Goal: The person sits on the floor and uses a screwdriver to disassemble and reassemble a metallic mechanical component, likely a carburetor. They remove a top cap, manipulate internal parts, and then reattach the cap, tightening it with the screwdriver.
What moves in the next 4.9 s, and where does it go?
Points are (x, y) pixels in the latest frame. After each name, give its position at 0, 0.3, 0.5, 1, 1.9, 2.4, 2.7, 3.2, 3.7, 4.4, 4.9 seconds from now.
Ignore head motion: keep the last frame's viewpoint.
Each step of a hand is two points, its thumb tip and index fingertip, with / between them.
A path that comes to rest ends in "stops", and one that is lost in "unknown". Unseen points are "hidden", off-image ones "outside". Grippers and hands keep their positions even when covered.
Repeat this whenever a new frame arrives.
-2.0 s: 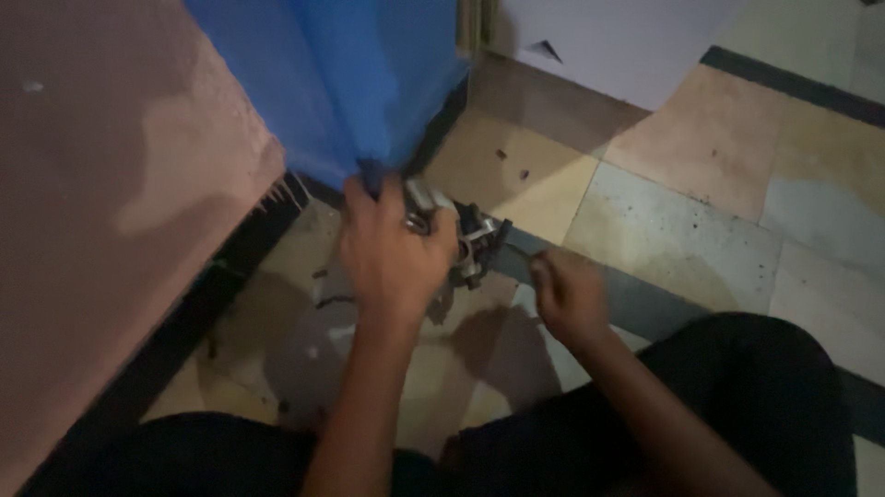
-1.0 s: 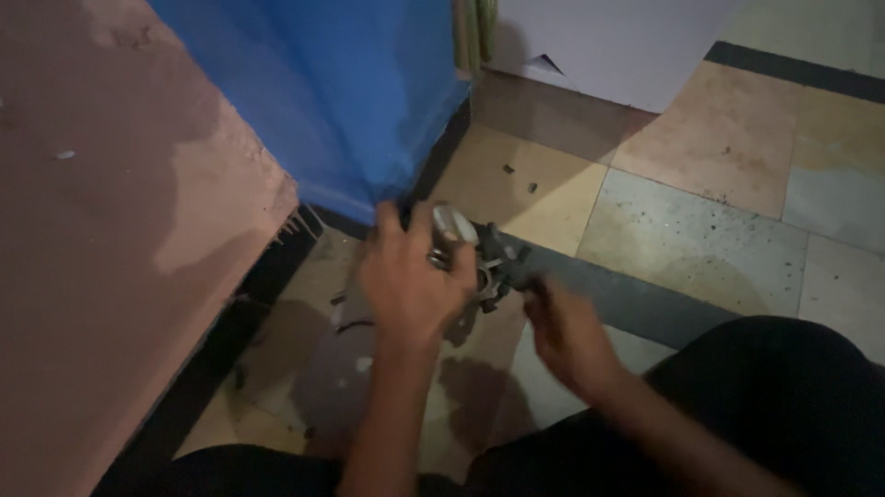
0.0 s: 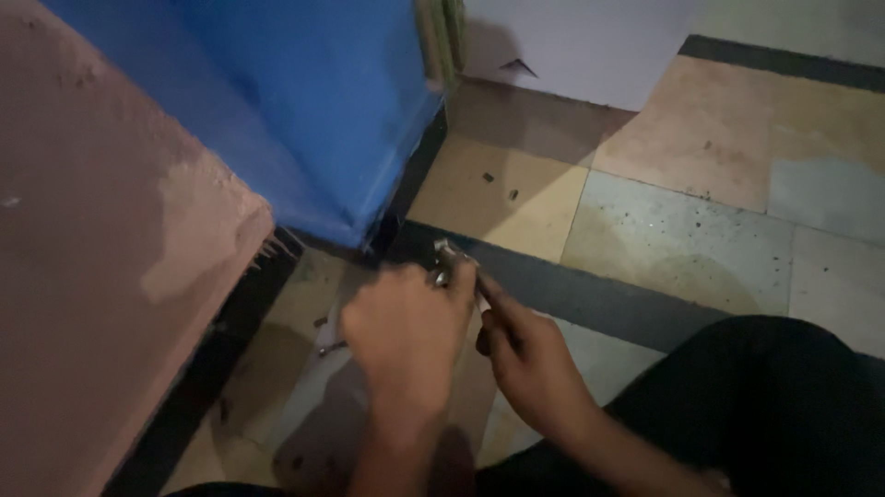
metal carburetor: (444, 276) (445, 275) (444, 275) (436, 269) (445, 268) (449, 268) (450, 268) (456, 269) (462, 273) (450, 256) (448, 260)
orange-handled blade tool: (498, 318) (502, 315) (498, 315) (497, 317) (505, 311) (505, 304) (508, 310) (516, 311) (519, 314) (537, 314) (528, 317)
left hand: (461, 250)/(419, 300) (472, 259)/(418, 302) (469, 256)/(418, 298) (462, 251)/(416, 293) (469, 254)/(416, 287) (475, 251)/(417, 279) (465, 249)/(418, 279) (483, 261)/(421, 277) (485, 259)/(432, 286) (493, 274)/(413, 208) (507, 260)/(402, 240)
right hand: (495, 325)/(483, 272) (491, 324)/(482, 275) (489, 326)/(481, 287) (491, 329)/(482, 265) (498, 318)/(492, 272) (498, 320)/(492, 272) (502, 320)/(491, 274) (509, 326)/(499, 280) (514, 320)/(501, 279) (529, 329)/(513, 301) (520, 330)/(509, 304)

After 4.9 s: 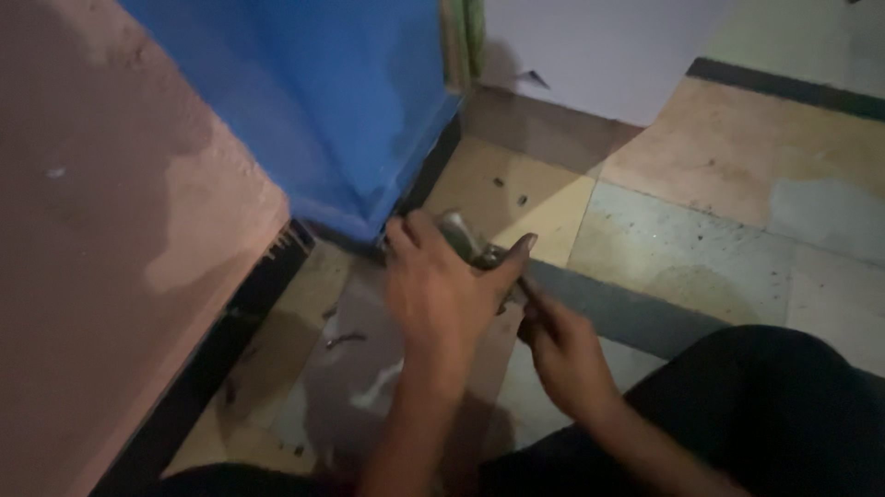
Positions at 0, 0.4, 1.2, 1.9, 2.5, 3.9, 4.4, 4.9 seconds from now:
orange-handled blade tool: (539, 311) (534, 300) (518, 291) (514, 292) (520, 286) (520, 282) (520, 282) (519, 274)
left hand: (528, 250)/(427, 226) (517, 249)/(441, 280) (491, 255)/(450, 279) (471, 233)/(447, 196) (476, 239)/(483, 210) (481, 234)/(484, 207) (494, 236)/(478, 227) (501, 228)/(478, 237)
right hand: (531, 322)/(521, 298) (526, 319)/(518, 290) (518, 301)/(505, 296) (519, 305)/(502, 253) (518, 302)/(506, 266) (516, 283)/(503, 260) (509, 287)/(500, 250) (515, 278)/(497, 241)

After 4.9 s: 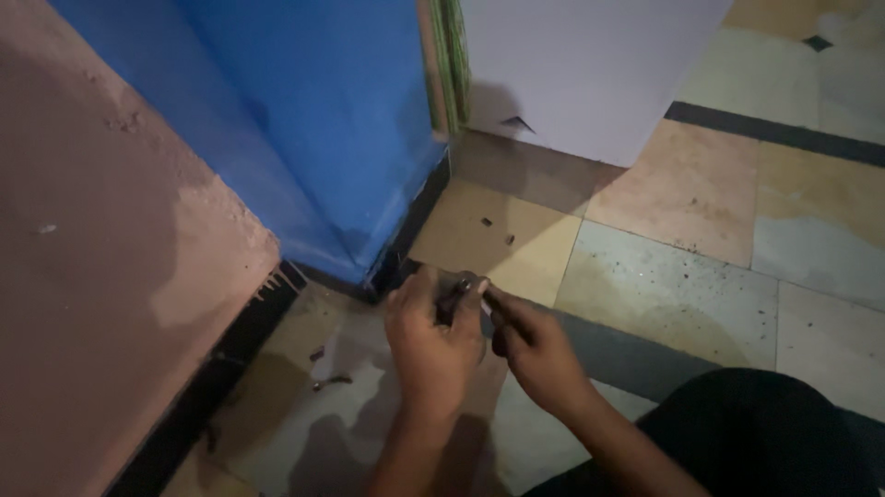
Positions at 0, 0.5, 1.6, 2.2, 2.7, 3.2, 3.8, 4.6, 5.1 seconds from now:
metal carburetor: (456, 304) (465, 308) (459, 300) (458, 301) (457, 312) (451, 331) (442, 343) (426, 352) (422, 352)
orange-handled blade tool: (506, 318) (505, 315) (508, 315) (502, 320) (588, 274) (549, 292) (524, 298) (508, 326) (508, 347)
left hand: (483, 279)/(461, 287) (465, 277)/(460, 256) (475, 280)/(464, 262) (448, 277)/(442, 256) (430, 279)/(436, 258) (421, 283)/(415, 245) (412, 286)/(412, 252) (398, 313)/(389, 283) (401, 308)/(387, 281)
right hand: (502, 323)/(484, 285) (506, 329)/(486, 283) (499, 327)/(484, 283) (505, 340)/(487, 288) (584, 279)/(582, 244) (546, 300)/(535, 261) (532, 309)/(518, 279) (514, 334)/(497, 312) (510, 359)/(490, 314)

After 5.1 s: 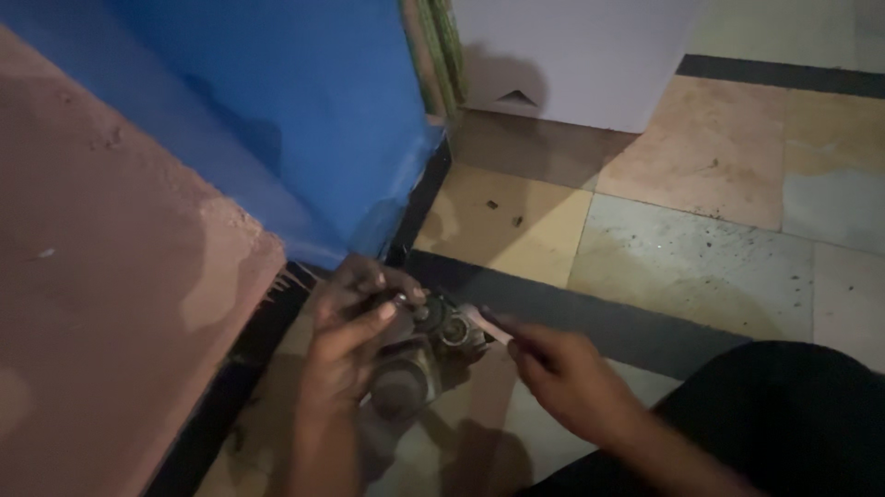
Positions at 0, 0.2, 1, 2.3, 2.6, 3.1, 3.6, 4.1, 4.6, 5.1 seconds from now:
metal carburetor: (418, 356) (416, 362) (407, 370) (405, 365) (416, 360) stops
orange-handled blade tool: (512, 342) (498, 336) (487, 346) (484, 330) (642, 322) (650, 359) (620, 359) (640, 366) (571, 262) (664, 309)
left hand: (393, 312)/(378, 284) (396, 310)/(382, 282) (395, 312)/(380, 288) (394, 307)/(380, 282) (404, 302)/(394, 273) (417, 297)/(409, 260) (412, 287)/(424, 275) stops
right hand: (514, 355)/(492, 309) (531, 368)/(493, 317) (529, 385)/(483, 333) (540, 371)/(490, 323) (541, 342)/(491, 311) (536, 350)/(498, 312) (515, 358)/(484, 318) (519, 353)/(488, 321) (612, 293)/(589, 263) (537, 320)/(510, 301)

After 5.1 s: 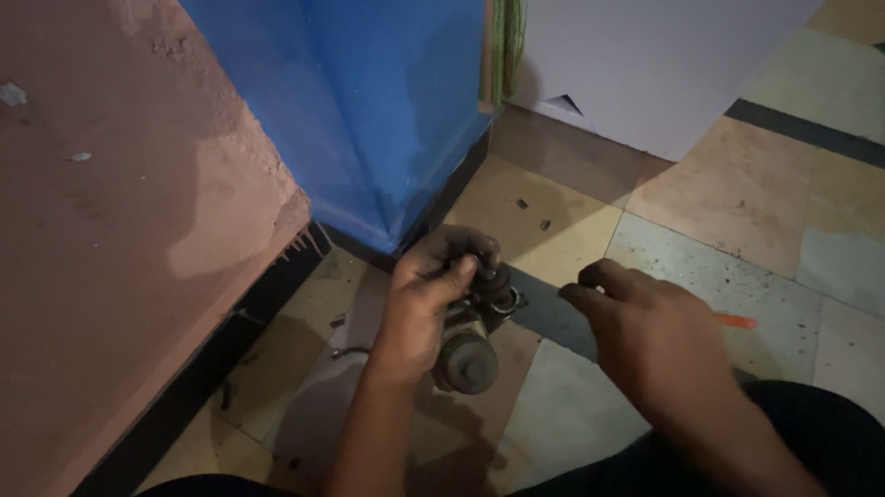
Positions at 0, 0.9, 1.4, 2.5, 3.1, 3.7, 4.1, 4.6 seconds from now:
metal carburetor: (473, 335) (474, 333) (473, 333) (480, 330) (491, 333) (490, 331) (490, 328) (502, 344)
orange-handled blade tool: (730, 320) (669, 236) (600, 236) (565, 264) (568, 367) (565, 367) (572, 377) (556, 372)
left hand: (473, 262)/(487, 251) (474, 258)/(489, 248) (473, 260)/(487, 248) (473, 261)/(488, 247) (480, 262)/(495, 251) (488, 259)/(492, 244) (481, 256)/(485, 240) (521, 274)/(513, 277)
right hand: (590, 314)/(563, 291) (568, 277)/(547, 279) (608, 251)/(608, 234) (569, 268)/(563, 277) (535, 286)/(528, 304) (528, 283)/(519, 300) (541, 289)/(531, 305) (530, 283)/(517, 297)

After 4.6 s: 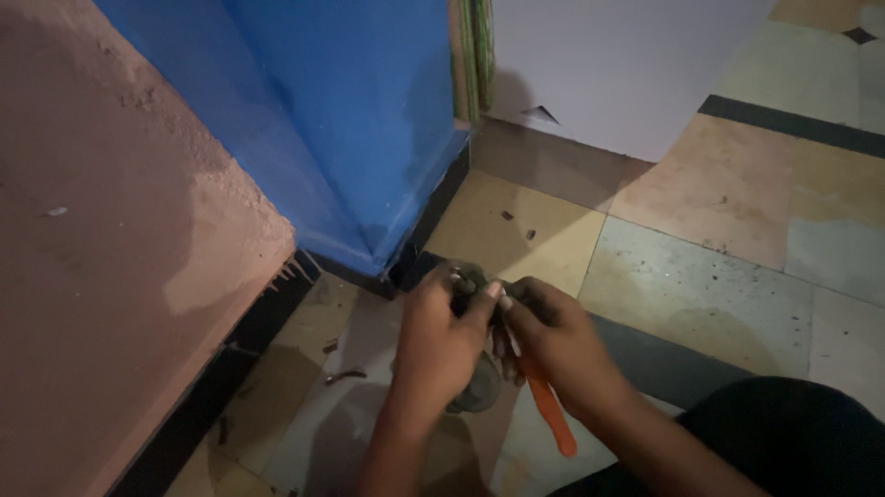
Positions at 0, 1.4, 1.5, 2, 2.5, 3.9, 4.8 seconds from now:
metal carburetor: (480, 359) (516, 361) (512, 358) (521, 365) (458, 328) (471, 378) (472, 380)
orange-handled blade tool: (535, 382) (570, 392) (573, 403) (579, 417) (643, 376) (515, 306) (523, 319)
left hand: (494, 289)/(488, 292) (504, 285)/(496, 294) (500, 285)/(495, 300) (505, 284)/(492, 289) (432, 271)/(441, 291) (454, 284)/(462, 290) (476, 296)/(491, 307)
right hand: (505, 297)/(494, 311) (513, 288)/(503, 318) (511, 293)/(508, 326) (515, 298)/(507, 319) (599, 250)/(593, 283) (531, 328)/(517, 305) (527, 340)/(522, 319)

